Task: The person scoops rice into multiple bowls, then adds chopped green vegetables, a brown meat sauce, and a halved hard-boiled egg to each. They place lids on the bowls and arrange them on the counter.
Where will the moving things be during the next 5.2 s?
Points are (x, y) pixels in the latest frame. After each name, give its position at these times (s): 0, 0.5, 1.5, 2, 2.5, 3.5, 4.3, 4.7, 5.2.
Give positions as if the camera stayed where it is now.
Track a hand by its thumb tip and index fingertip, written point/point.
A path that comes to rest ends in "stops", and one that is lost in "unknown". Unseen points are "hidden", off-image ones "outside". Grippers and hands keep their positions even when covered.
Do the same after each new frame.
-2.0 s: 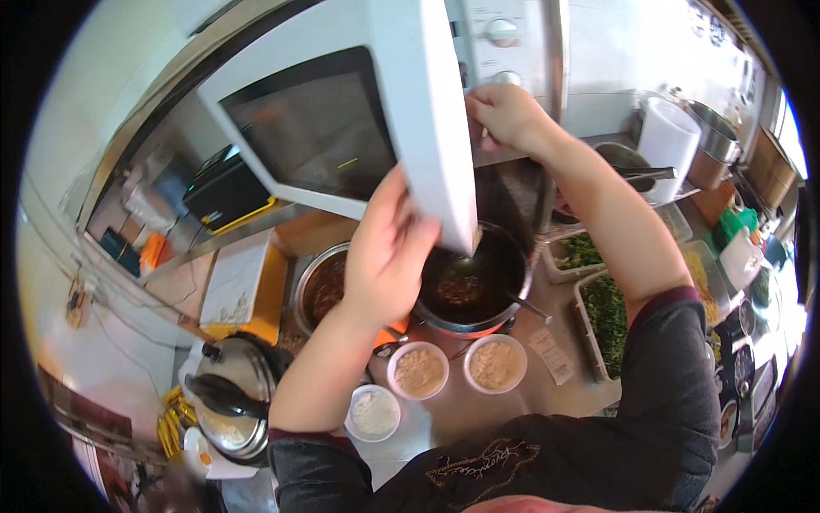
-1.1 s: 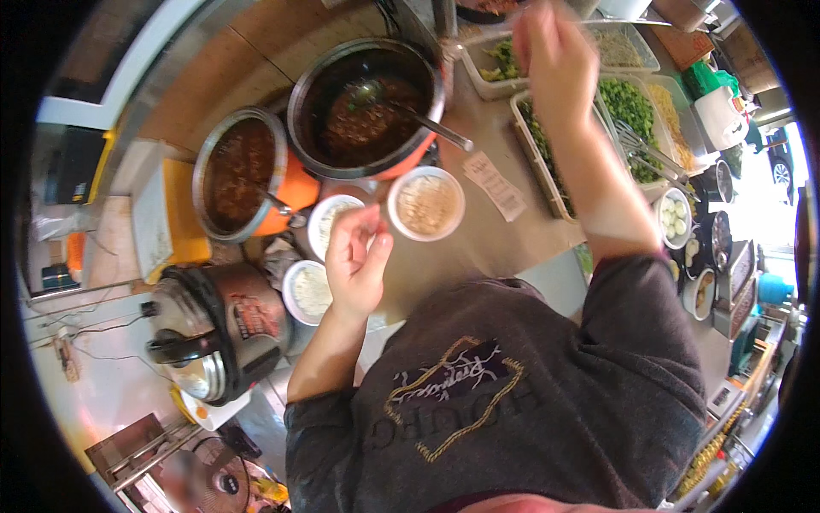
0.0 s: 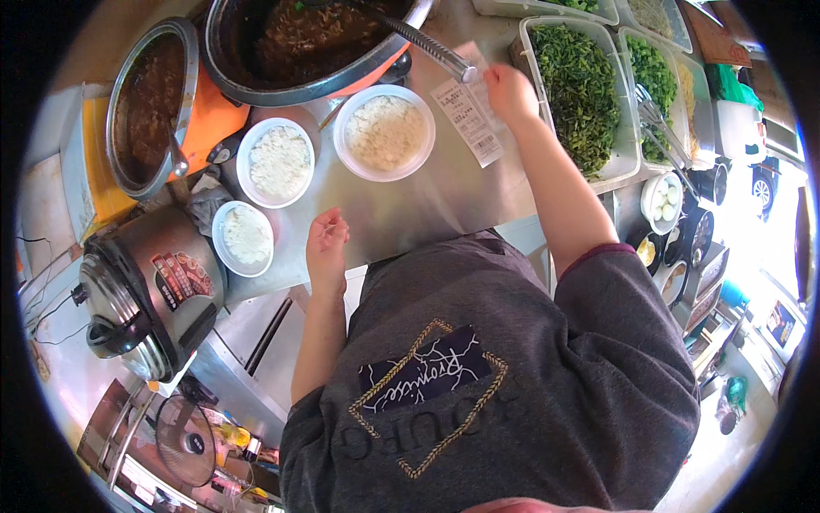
paper order slip: (477, 74) (458, 30) (476, 32) stops
white rice bowl (chopped greens order): (383, 133) (384, 133) (457, 156) (507, 175) (658, 115) (646, 74) (672, 94) (686, 108) (699, 155)
metal tongs: (659, 124) (659, 124) (659, 124) (692, 125) (656, 108) (668, 127) (672, 125) (681, 128) (692, 138)
left hand: (343, 223)/(339, 210) (361, 177)/(352, 171) unknown
right hand: (485, 70)/(487, 72) (468, 35)/(473, 23) (679, 162)/(684, 162) (704, 159)/(714, 132) (671, 129)/(671, 120) (688, 151)/(689, 138) (701, 162)/(700, 138) (701, 165)/(704, 143) (708, 212)/(705, 210)

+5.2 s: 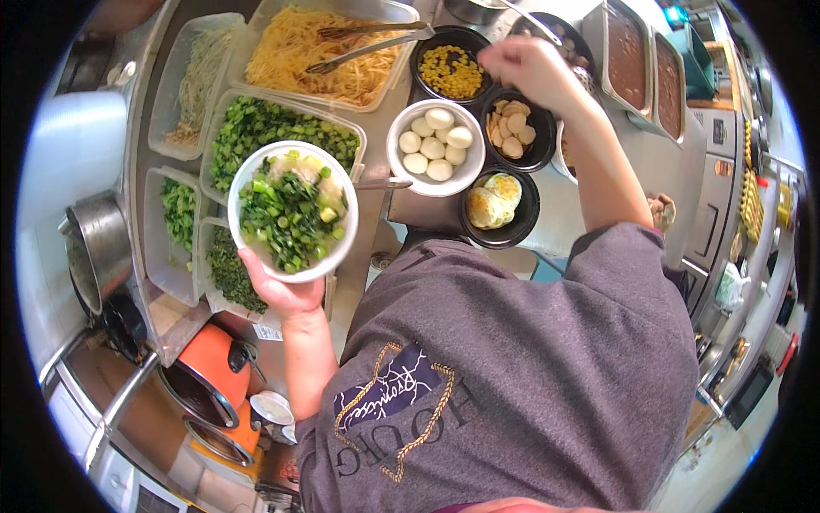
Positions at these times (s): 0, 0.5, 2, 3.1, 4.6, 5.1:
white rice bowl (chopped greens order): (293, 212) hidden (300, 429) (229, 422) (310, 382) (314, 365)
long metal ladle: hidden hidden (181, 335) (191, 393) (214, 391) (214, 391)
pale round egg slices: (510, 126) (508, 124) (285, 416) (212, 419) (293, 373) (296, 355)
right hand: (488, 64)/(488, 61) (516, 132)/(514, 120) (203, 356)/(186, 350) (208, 413)/(194, 396) unknown

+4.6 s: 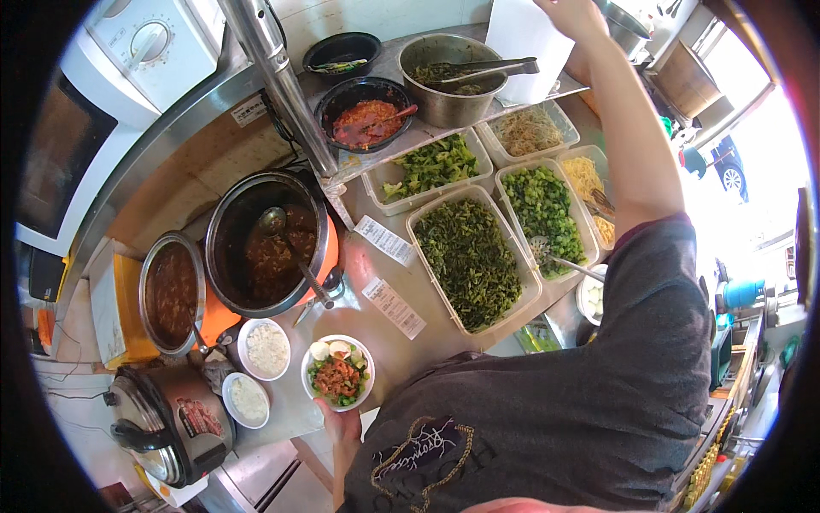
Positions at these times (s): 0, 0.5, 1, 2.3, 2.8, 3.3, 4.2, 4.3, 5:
paper order slip: (393, 308) (393, 308) (393, 308) (406, 291) (411, 282) (301, 401) hidden hidden hidden
white rice bowl (chopped greens order): (338, 372) (343, 365) (350, 363) (345, 362) (345, 362) (344, 361) outside outside outside
clear plastic lid: hidden hidden (347, 359) (344, 361) (344, 361) (344, 360) outside outside outside
left hand: (313, 398)/(324, 375) (314, 389)/(327, 374) (312, 382)/(321, 373) (327, 391)/(301, 379) (312, 394)/(290, 381) (308, 397)/(314, 384) outside outside (249, 511)/(253, 512)
right hand: (537, 12)/(544, 16) (563, 37)/(561, 18) (340, 331)/(340, 320) (416, 293)/(425, 288) (422, 285)/(427, 280) (346, 355)/(352, 334) (318, 449)/(313, 437) (321, 446)/(319, 437) (387, 426)/(388, 418)

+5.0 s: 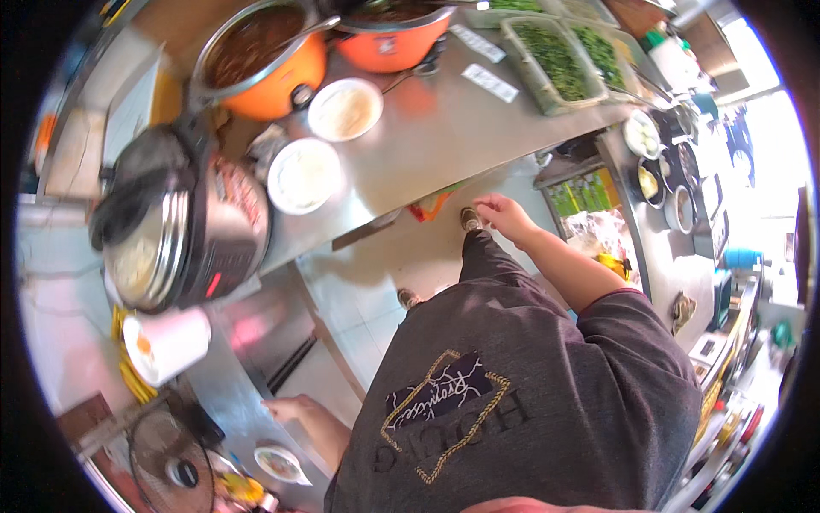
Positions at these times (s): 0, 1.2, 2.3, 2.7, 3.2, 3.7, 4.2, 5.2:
white rice bowl (broccoli order): (345, 110) (480, 75) (533, 9) (523, 7) outside (503, 0) (513, 4) (502, 7)
metal tongs: hidden (570, 4) (545, 4) outside (552, 2) outside (543, 10) (537, 4)
left hand: (262, 394)/(265, 397) (443, 116)/(434, 113) (500, 20)/(503, 24) (486, 20)/(490, 24) (473, 3)/(471, 7) (469, 16)/(469, 20) (477, 20)/(477, 24) (468, 26)/(465, 30)
right hand: (478, 207)/(474, 203) (592, 25)/(584, 7) (566, 14)/(554, 8) (568, 3)/outside (571, 13)/(559, 5) (563, 6)/outside (560, 23)/(543, 9) (562, 12)/(548, 3)

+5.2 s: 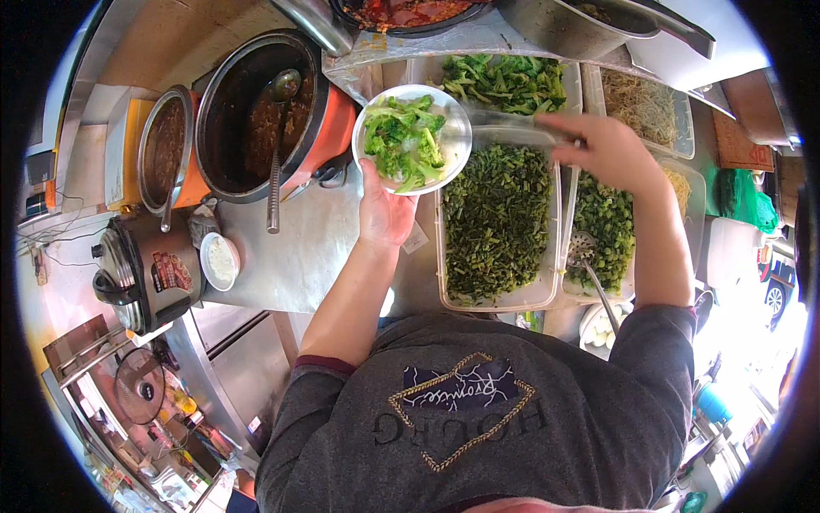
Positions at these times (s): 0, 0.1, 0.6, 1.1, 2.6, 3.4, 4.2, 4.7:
white rice bowl (broccoli order): (411, 140) (408, 146) (293, 278) (263, 270) (240, 271) (241, 273) (251, 275) (253, 272)
metal tongs: (506, 128) (528, 92) (535, 86) stops
long metal ladle: (278, 151) (278, 151) (278, 151) hidden (264, 206) (275, 194) (286, 131) (270, 208)
left hand: (360, 160)/(385, 139) (359, 168)/(386, 147) (260, 307)/(276, 281) (229, 299)/(247, 273) (203, 303)/(222, 275) (205, 304)/(224, 277) (216, 304)/(236, 276) (216, 302)/(236, 274)
right hand: (558, 149)/(551, 113) (558, 126)/(559, 90) (285, 166)/(281, 159) (323, 167)/(305, 136) (323, 224)/(305, 196) (333, 212)/(324, 181) (339, 147)/(333, 118) (361, 282)/(334, 233)

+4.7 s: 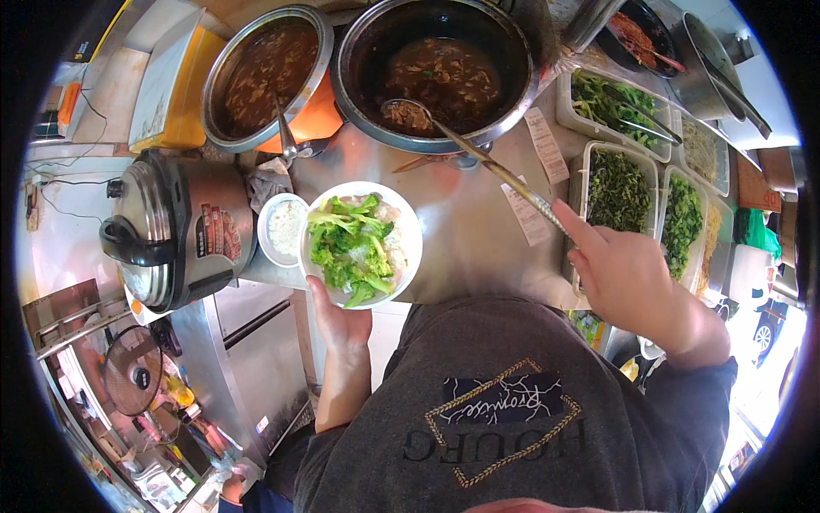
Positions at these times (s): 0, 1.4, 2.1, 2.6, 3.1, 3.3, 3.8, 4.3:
white rice bowl (broccoli order): (360, 245) (400, 134) (373, 198) (363, 210) (355, 221) (352, 225) (345, 225) (356, 207)
long metal ladle: (487, 162) (505, 147) (530, 71) (505, 131) (504, 154) (503, 153) (514, 155) (509, 129)
left hand: (305, 277)/(327, 246) (328, 167)/(361, 128) (300, 238)/(338, 189) unknown
right hand: (580, 255)/(564, 203) (627, 258)/(613, 208) (606, 117)/(585, 83) (620, 187)/(592, 145) (620, 249)/(601, 202) (622, 252)/(605, 207) (620, 237)/(602, 201) (602, 187)/(578, 162)

